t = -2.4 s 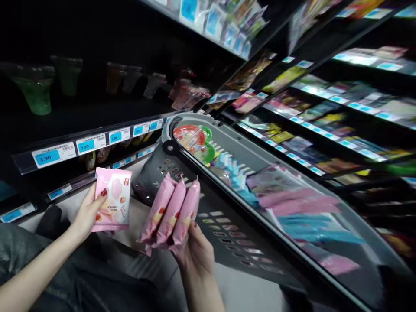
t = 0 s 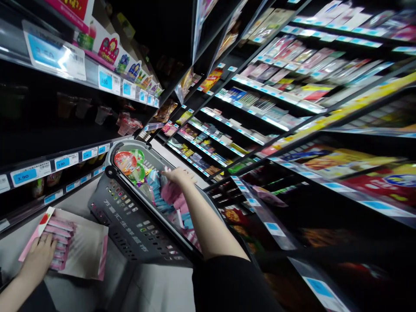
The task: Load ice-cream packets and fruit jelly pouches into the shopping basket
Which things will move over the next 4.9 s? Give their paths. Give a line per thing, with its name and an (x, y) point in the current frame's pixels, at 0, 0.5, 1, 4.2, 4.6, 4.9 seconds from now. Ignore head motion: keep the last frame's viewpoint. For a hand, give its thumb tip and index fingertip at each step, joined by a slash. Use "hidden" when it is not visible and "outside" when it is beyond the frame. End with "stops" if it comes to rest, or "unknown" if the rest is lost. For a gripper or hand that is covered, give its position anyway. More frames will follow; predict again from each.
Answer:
pink ice-cream packet: hidden hidden hidden hidden (169, 166) (162, 177)
left hand: (44, 249)/(56, 239) (44, 252)/(55, 240) (45, 249)/(52, 241) (46, 261)/(54, 243) stops

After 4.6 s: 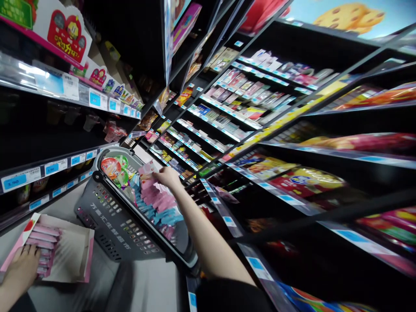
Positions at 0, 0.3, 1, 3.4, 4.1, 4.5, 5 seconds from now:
stack of pink ice-cream packets: (42, 248) (42, 248) (42, 248) (42, 248) (36, 243) (38, 230) (66, 245)
pink ice-cream packet: (149, 171) (144, 181) stops
left hand: (32, 269)/(40, 249) (32, 269)/(40, 249) (32, 267)/(39, 250) (29, 263)/(38, 249) (29, 234)/(33, 224) (34, 238)/(32, 231) (43, 223)/(38, 217)
right hand: (155, 174)/(158, 179) (147, 177)/(152, 176) (169, 227)/(171, 225) unknown

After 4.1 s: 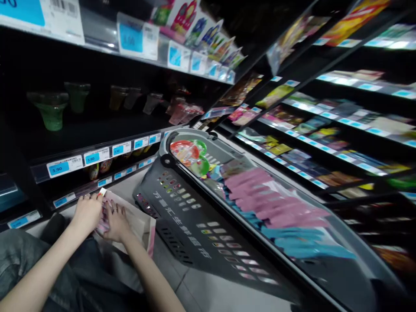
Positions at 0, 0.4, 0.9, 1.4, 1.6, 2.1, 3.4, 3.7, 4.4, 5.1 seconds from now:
stack of pink ice-cream packets: (104, 217) (105, 206) (130, 227) (114, 244) (119, 248) (121, 250) hidden hidden (117, 256) (103, 256)
pink ice-cream packet: hidden hidden hidden hidden hidden hidden hidden (381, 293) (373, 298) (359, 305)
left hand: (99, 207)/(101, 200) (103, 211)/(101, 205) (110, 201)/(105, 195) (105, 235)/(97, 208) (109, 236)/(98, 208) (110, 237)/(99, 211) unknown
right hand: (104, 236)/(108, 203) (105, 220)/(112, 195) (132, 229)/(135, 211) (122, 246)/(113, 236) (145, 238)/(123, 233) (144, 241)/(124, 237) unknown

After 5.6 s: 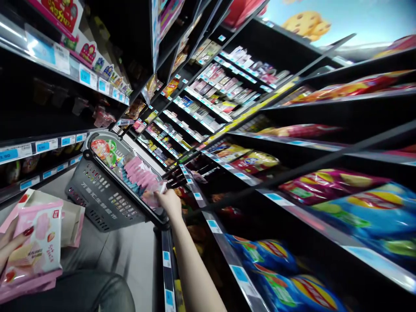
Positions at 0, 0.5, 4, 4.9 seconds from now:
stack of pink ice-cream packets: (34, 250) (40, 243) (34, 249) (41, 243)

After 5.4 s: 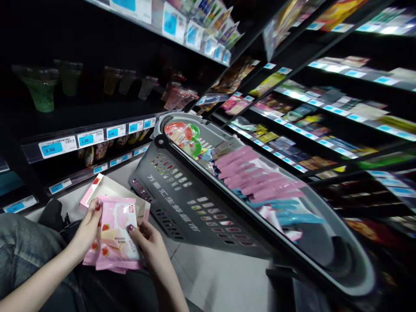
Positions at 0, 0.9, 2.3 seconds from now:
pink ice-cream packet: (119, 231) (147, 221) (145, 223)
right hand: (130, 226)/(133, 229) (161, 221)/(159, 223) (159, 223)/(156, 224)

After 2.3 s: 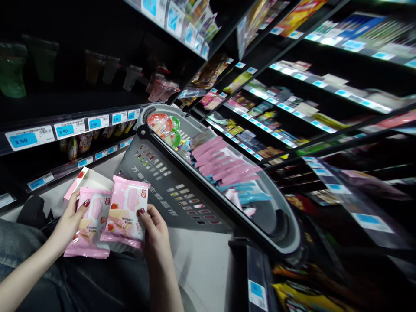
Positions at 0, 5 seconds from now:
pink and white cardboard display box: (98, 189) (104, 204)
pink ice-cream packet: (127, 211) (273, 216)
left hand: (87, 201)/(86, 189) (81, 207)/(75, 187)

